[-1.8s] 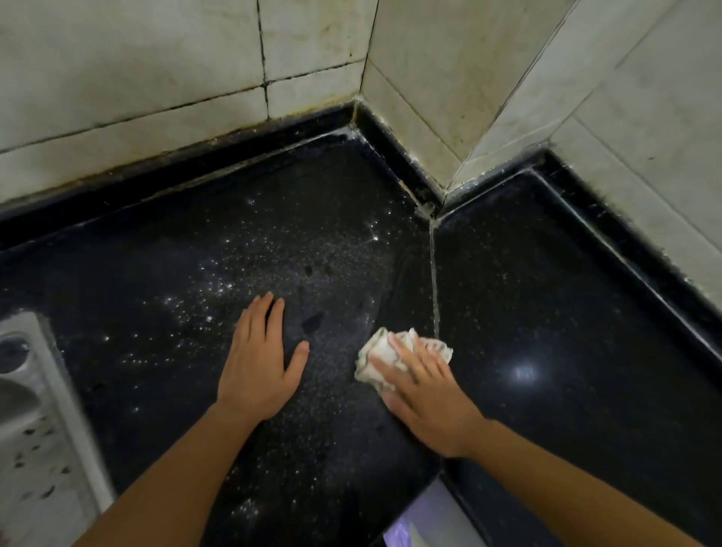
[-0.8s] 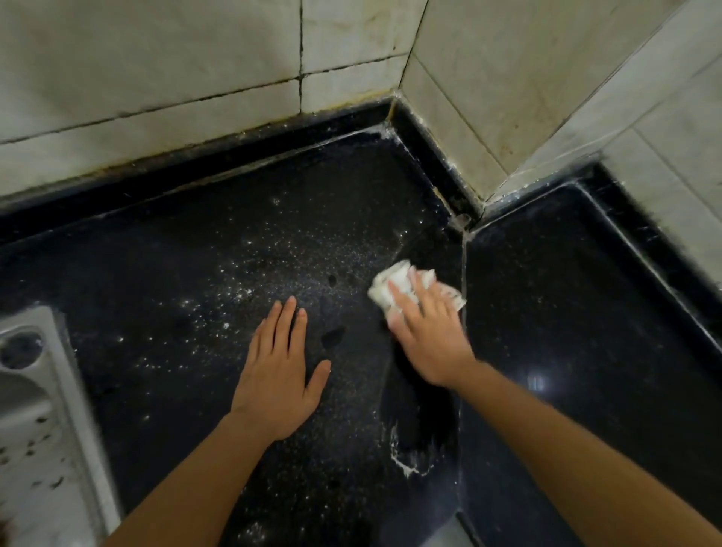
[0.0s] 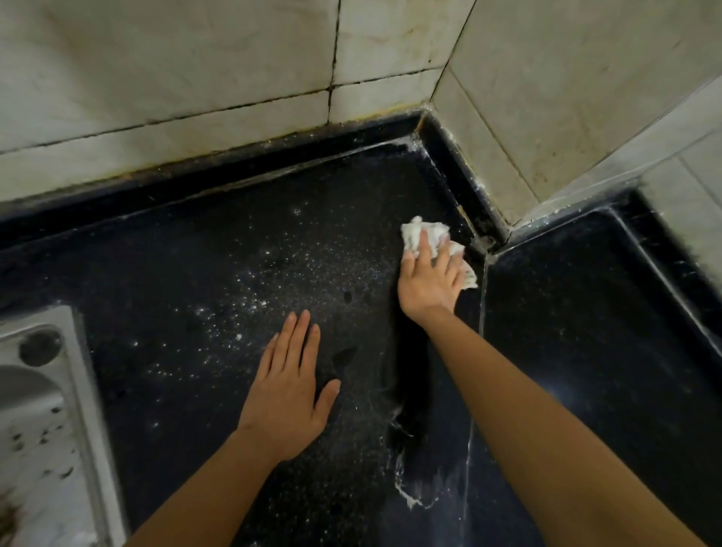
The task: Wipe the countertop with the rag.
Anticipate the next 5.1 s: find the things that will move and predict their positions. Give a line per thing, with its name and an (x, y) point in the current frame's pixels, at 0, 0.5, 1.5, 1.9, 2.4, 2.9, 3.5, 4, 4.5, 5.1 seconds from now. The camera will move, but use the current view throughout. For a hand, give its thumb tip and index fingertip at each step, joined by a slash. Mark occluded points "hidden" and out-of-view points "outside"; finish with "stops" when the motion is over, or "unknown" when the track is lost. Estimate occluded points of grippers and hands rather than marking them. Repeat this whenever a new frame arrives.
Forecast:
white rag: (435, 250) (413, 323) (418, 313) (429, 205) (371, 280) (410, 180) (344, 284) (393, 165) (328, 277) (309, 209)
left hand: (335, 375)/(310, 326) (335, 375)/(308, 327) (289, 298)/(267, 256) (245, 241)/(208, 207) (248, 242)/(212, 208) (250, 240)/(212, 206) (252, 241)/(213, 207) (251, 239)/(211, 206) (244, 241)/(211, 207) (246, 241)/(210, 206)
right hand: (408, 253)/(423, 230) (404, 352)/(388, 315) (408, 342)/(390, 309) (408, 212)/(414, 187) (358, 308)/(343, 276) (390, 188)/(394, 166) (341, 317)/(320, 285) (363, 172)/(377, 149) (327, 307)/(304, 274) (292, 231)/(288, 196)

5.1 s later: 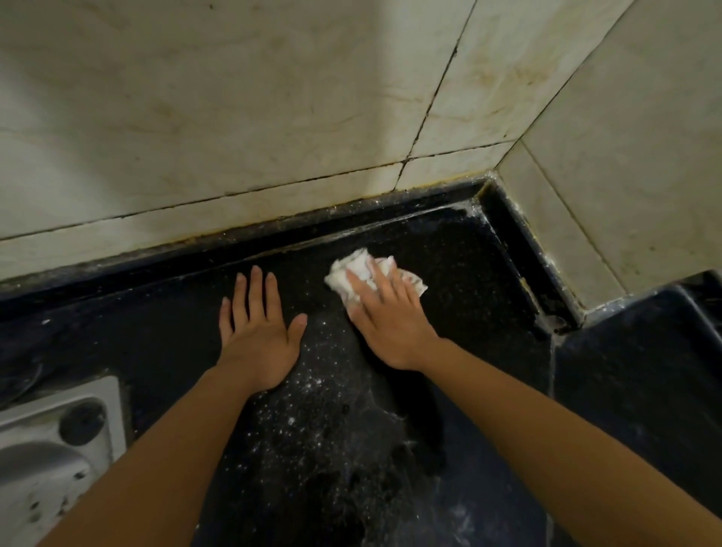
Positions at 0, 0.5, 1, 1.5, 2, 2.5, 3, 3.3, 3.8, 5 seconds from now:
white rag: (371, 279) (382, 282) (397, 361) outside (497, 492) outside outside outside outside (455, 449)
left hand: (304, 311)/(268, 270) (303, 311)/(268, 271) (306, 315)/(270, 277) outside/(276, 527) outside outside outside outside outside outside
right hand: (352, 303)/(349, 263) (369, 306)/(356, 272) (379, 391)/(367, 349) outside (469, 515)/(464, 459) outside outside/(473, 515) outside/(424, 546) outside (424, 466)/(435, 415)

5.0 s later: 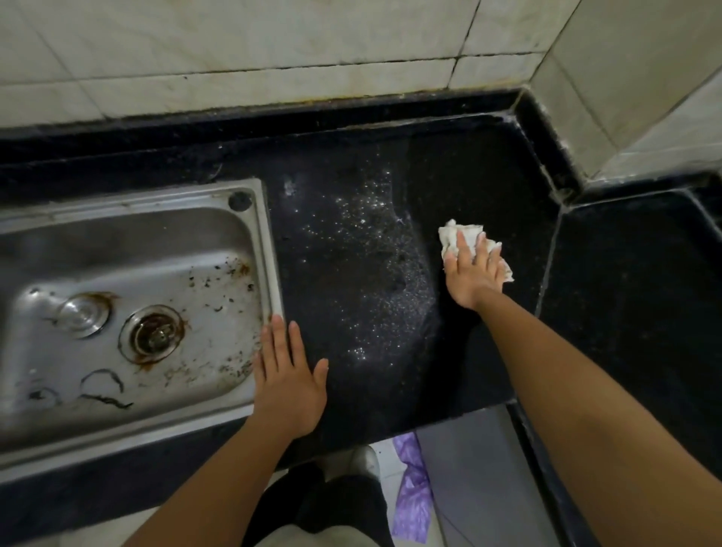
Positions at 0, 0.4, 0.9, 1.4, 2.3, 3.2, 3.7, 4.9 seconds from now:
white rag: (472, 250) (414, 363) (461, 242) (394, 322) (428, 196) (418, 164) (359, 249) (352, 265)
left hand: (320, 353)/(286, 319) (320, 355)/(284, 321) (318, 355)/(286, 323) (320, 357)/(287, 327) (291, 253)/(267, 228) stops
right hand: (449, 255)/(460, 233) (406, 390)/(391, 358) (440, 250)/(448, 227) (385, 347)/(378, 313) (409, 209)/(413, 187) (402, 174)/(404, 156) (353, 278)/(339, 247) (355, 290)/(331, 265)

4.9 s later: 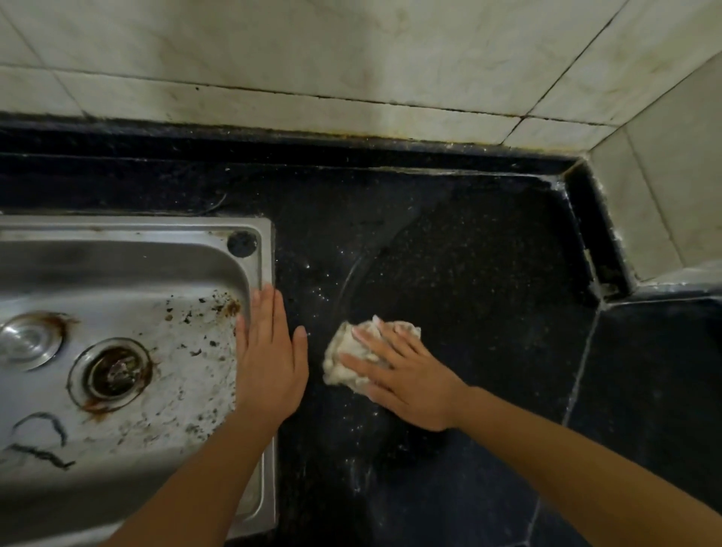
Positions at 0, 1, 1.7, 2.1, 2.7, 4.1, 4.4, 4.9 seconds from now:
white rag: (367, 352) (374, 230) (466, 198) (337, 214) (341, 196) (400, 311) (374, 457) (494, 449)
left hand: (300, 324)/(273, 288) (293, 258)/(270, 225) (289, 255)/(270, 224) (286, 255)/(269, 224) (281, 250)/(268, 222) (274, 419)/(251, 369) (275, 413)/(253, 367) (275, 419)/(253, 372)
right hand: (365, 383)/(342, 349) (358, 252)/(353, 218) (442, 193)/(462, 177) (319, 240)/(315, 204) (320, 214)/(321, 182) (374, 325)/(380, 291) (347, 488)/(353, 433) (469, 455)/(486, 418)

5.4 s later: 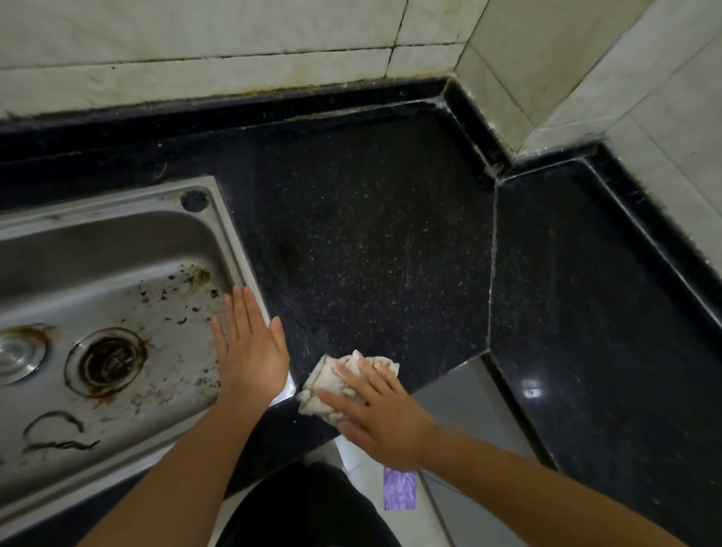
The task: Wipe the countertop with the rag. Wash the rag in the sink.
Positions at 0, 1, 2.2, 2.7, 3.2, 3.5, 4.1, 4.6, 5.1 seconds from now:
white rag: (343, 385) (261, 218) (424, 266) (343, 394) (126, 395) (15, 346) outside outside outside
left hand: (272, 317)/(241, 288) (267, 316)/(243, 287) (292, 386)/(265, 347) (243, 423)/(222, 381) (80, 426)/(78, 383) outside outside outside outside
right hand: (341, 418)/(321, 384) (245, 240)/(242, 213) (403, 278)/(409, 252) (324, 433)/(316, 377) (147, 422)/(136, 398) outside/(1, 322) outside outside outside

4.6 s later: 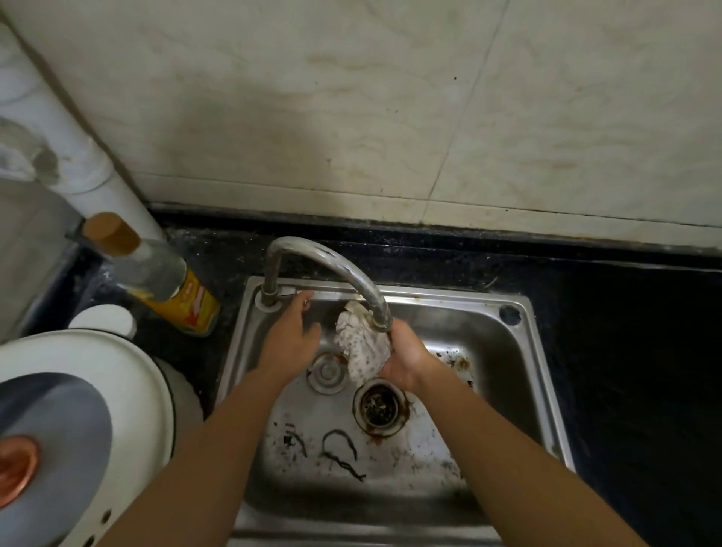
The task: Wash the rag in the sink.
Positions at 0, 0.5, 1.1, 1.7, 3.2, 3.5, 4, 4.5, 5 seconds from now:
white rag: (362, 343) (362, 355) (372, 346) (378, 351) (384, 360) (379, 359) (376, 363) (380, 352) (381, 344)
left hand: (318, 323)/(313, 290) (340, 352)/(355, 360) (360, 330)/(367, 339) (364, 333)/(366, 336) (374, 339)/(376, 326) (365, 316)/(365, 346) (350, 314)/(365, 333) (370, 332)/(382, 336) (369, 316)/(379, 339)
right hand: (372, 317)/(346, 323) (349, 327)/(358, 329) (379, 325)/(373, 332) (382, 341)/(385, 340) (383, 336)/(369, 339) (382, 320)/(367, 342) (370, 341)/(362, 330) (394, 307)/(382, 342) (388, 328)/(387, 333)

